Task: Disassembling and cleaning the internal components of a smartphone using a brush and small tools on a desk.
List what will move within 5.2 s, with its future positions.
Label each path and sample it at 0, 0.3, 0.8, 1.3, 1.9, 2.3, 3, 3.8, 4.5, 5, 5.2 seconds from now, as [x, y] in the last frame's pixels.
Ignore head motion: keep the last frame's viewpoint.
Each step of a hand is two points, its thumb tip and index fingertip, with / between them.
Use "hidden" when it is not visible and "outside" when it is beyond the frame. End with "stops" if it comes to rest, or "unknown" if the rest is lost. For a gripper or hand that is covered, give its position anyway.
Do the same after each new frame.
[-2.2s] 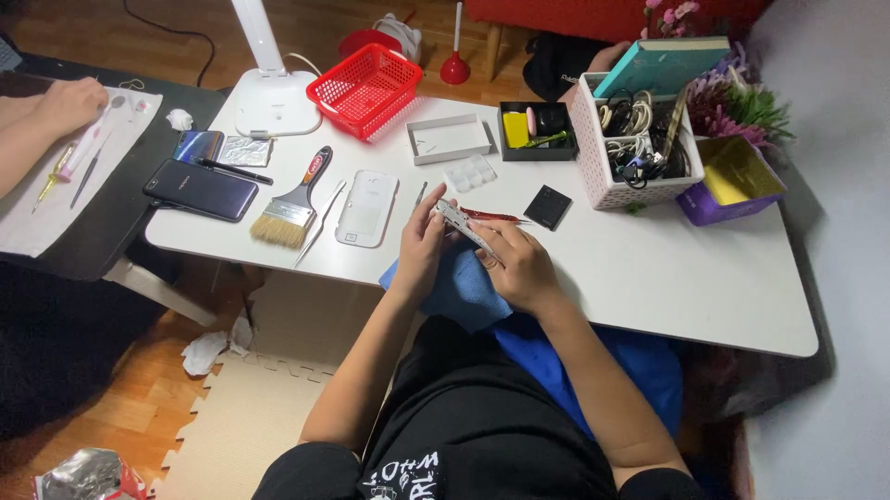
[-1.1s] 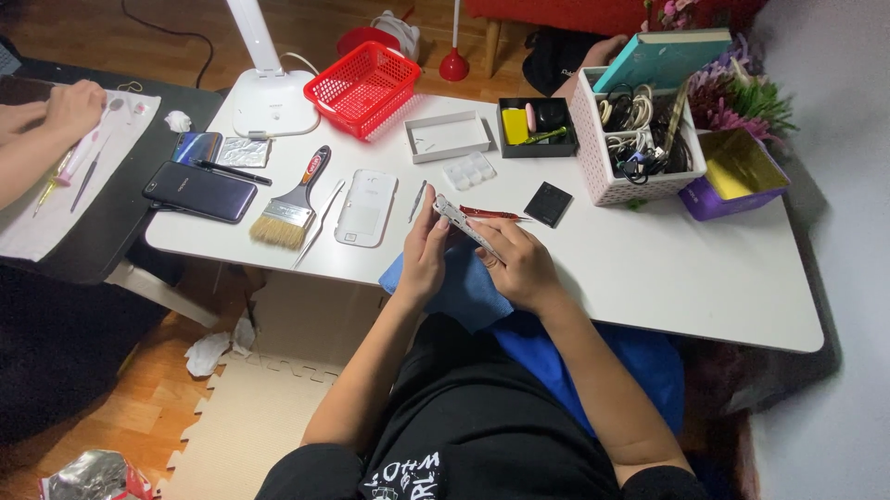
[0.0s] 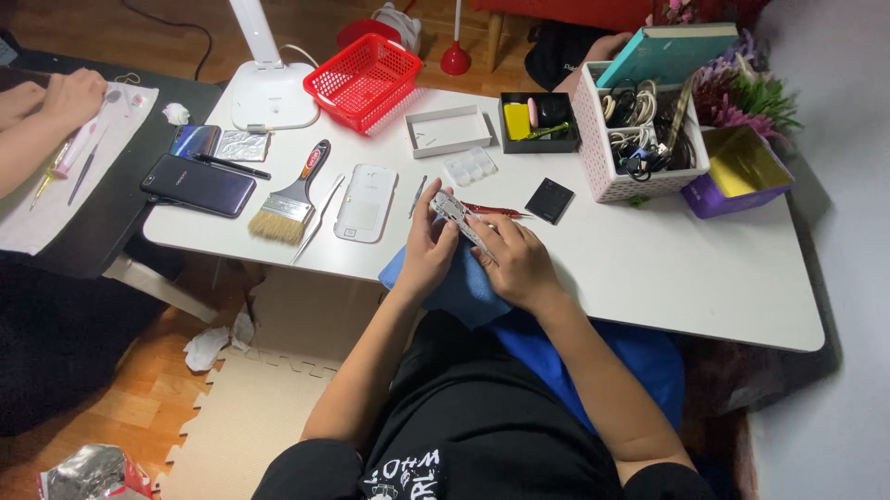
white smartphone without back cover: [462, 222] [463, 222] [486, 222] stops
left hand: [454, 222]/[436, 179] [458, 229]/[438, 184] [475, 246]/[453, 189] [482, 249]/[449, 189] [479, 246]/[446, 187] [482, 246]/[448, 207] [484, 248]/[453, 211] [480, 247]/[451, 211] [483, 247]/[452, 222] [491, 245]/[454, 204] [490, 245]/[459, 212]
right hand: [471, 247]/[466, 219] [476, 243]/[470, 222] [491, 231]/[489, 235] [484, 241]/[494, 244] [488, 242]/[498, 243] [493, 237]/[500, 242] [499, 237]/[505, 240] [497, 240]/[502, 241] [499, 239]/[502, 242] stops

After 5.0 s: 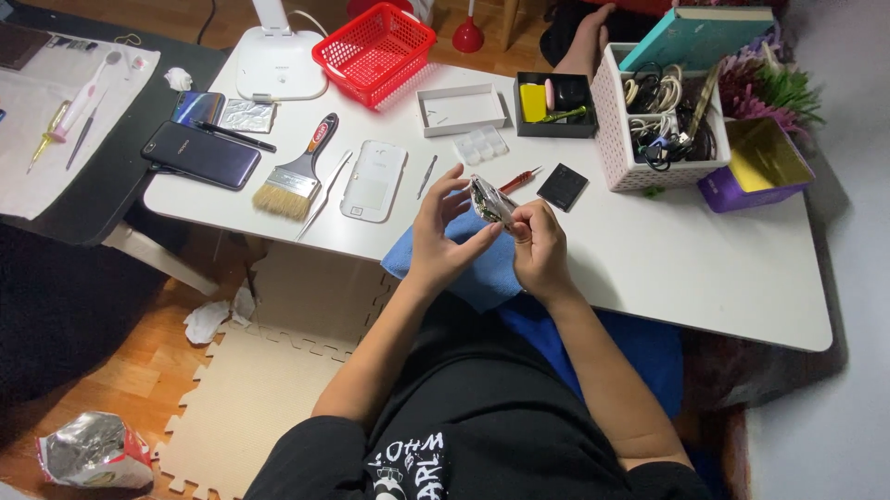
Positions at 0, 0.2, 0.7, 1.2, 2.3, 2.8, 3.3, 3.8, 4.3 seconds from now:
left hand: [504, 227]/[467, 182] [503, 227]/[472, 191] [498, 231]/[468, 189] [497, 229]/[469, 189] [496, 229]/[467, 194] [494, 230]/[468, 194] [492, 231]/[465, 193] [492, 227]/[471, 189] [492, 233]/[446, 184]

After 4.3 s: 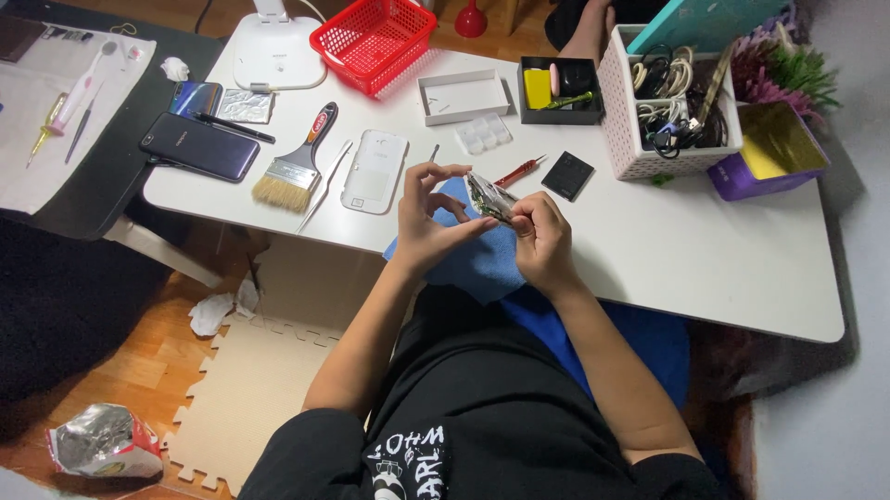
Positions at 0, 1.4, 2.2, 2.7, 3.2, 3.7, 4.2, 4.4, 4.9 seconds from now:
white smartphone without back cover: [492, 199] [489, 210] [506, 216] [510, 229] [500, 214] [491, 200] stops
left hand: [494, 223]/[447, 173] [480, 207]/[471, 193] [503, 215]/[501, 215] [513, 235]/[506, 220] [480, 199]/[499, 184] [517, 236]/[487, 148] [507, 259]/[483, 154] [508, 260]/[485, 153] [509, 266]/[476, 151]
right hand: [515, 216]/[514, 219] [505, 215]/[500, 202] [505, 224]/[517, 221] [524, 236]/[529, 235] [520, 237]/[512, 210] [504, 197]/[500, 171] [504, 211]/[494, 182] [505, 211]/[495, 182] [490, 230]/[492, 186]

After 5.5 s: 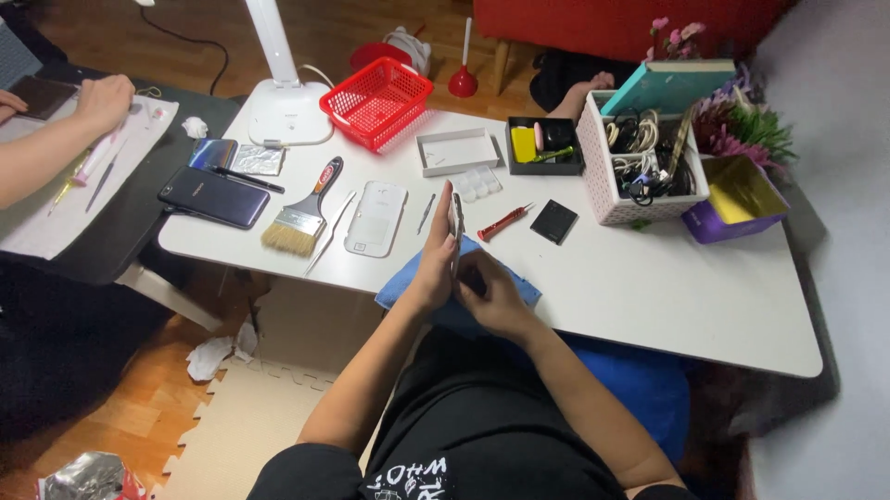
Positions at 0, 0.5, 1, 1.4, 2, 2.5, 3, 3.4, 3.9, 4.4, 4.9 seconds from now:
white smartphone without back cover: [456, 233] [443, 233] [443, 224] [447, 221] [447, 228] [444, 227] [440, 224] [442, 222] [444, 225] stops
left hand: [461, 240]/[453, 179] [431, 224]/[428, 180] [439, 222]/[415, 182] [452, 224]/[418, 185] [455, 220]/[425, 186] [449, 216]/[420, 192] [468, 231]/[419, 186] [474, 240]/[418, 182] [470, 241]/[417, 182] [482, 251]/[427, 181] [477, 250]/[424, 183]
right hand: [453, 282]/[453, 269] [444, 260]/[447, 253] [459, 254]/[453, 235] [470, 252]/[461, 227] [469, 271]/[456, 260] [462, 270]/[453, 253] [464, 274]/[459, 260] [470, 267]/[464, 251] [468, 268]/[464, 255] [470, 281]/[470, 269] [472, 289]/[473, 277]

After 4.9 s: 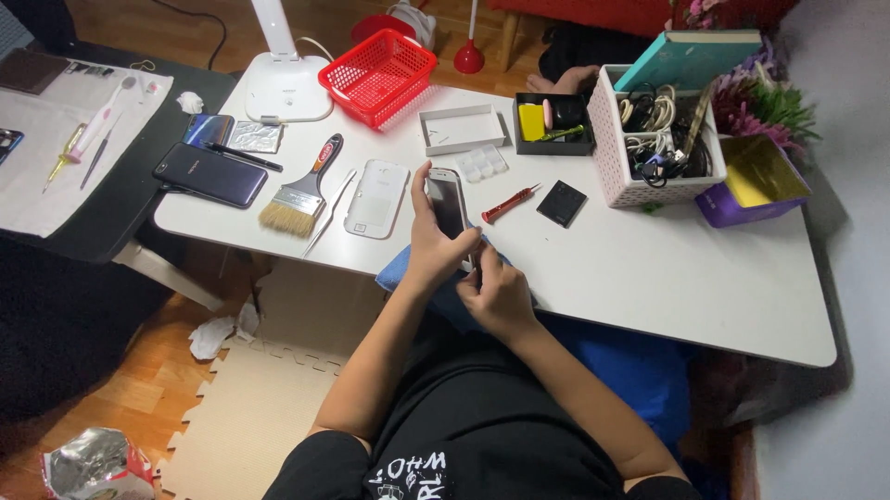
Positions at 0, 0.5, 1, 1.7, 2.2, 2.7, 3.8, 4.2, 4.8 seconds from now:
left hand: [480, 234]/[426, 164] [475, 233]/[419, 167] [481, 230]/[425, 164] [442, 197]/[440, 163] [439, 194]/[429, 158] [449, 197]/[425, 160] [420, 194]/[407, 170] [425, 194]/[408, 169] [416, 194]/[403, 172]
right hand: [474, 274]/[476, 262] [474, 273]/[476, 267] [466, 250]/[466, 267] [454, 226]/[460, 255] [463, 232]/[462, 254] [471, 238]/[467, 254] [458, 264]/[448, 231] [460, 259]/[451, 234] [458, 270]/[452, 238]

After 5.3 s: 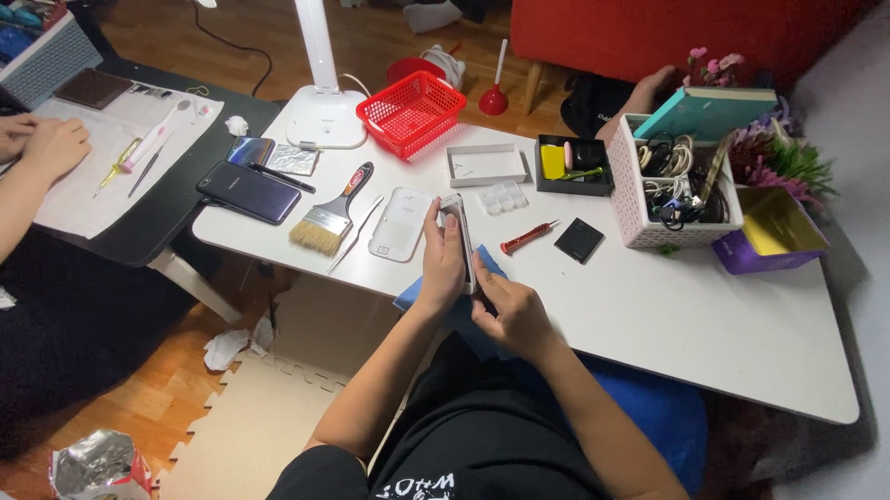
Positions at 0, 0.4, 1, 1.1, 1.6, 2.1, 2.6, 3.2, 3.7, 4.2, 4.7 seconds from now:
white smartphone without back cover: [458, 243] [473, 249] [471, 244] [471, 244] [487, 239] [477, 240] [486, 251] [490, 258] [493, 262] [489, 260] [479, 260]
left hand: [447, 222]/[436, 199] [469, 223]/[457, 196] [476, 227]/[448, 198] [472, 229]/[443, 202] [482, 236]/[450, 206] [484, 234]/[453, 202] [500, 258]/[465, 200] [505, 270]/[475, 205] [506, 274]/[482, 207] [488, 241]/[476, 205] [485, 248]/[464, 207]
right hand: [475, 299]/[472, 255] [469, 304]/[468, 259] [474, 296]/[486, 232] [475, 297]/[488, 231] [497, 290]/[524, 222] [474, 287]/[489, 245] [496, 289]/[495, 258] [497, 282]/[495, 268] [504, 283]/[503, 277] [509, 277]/[506, 272] [499, 298]/[498, 256]

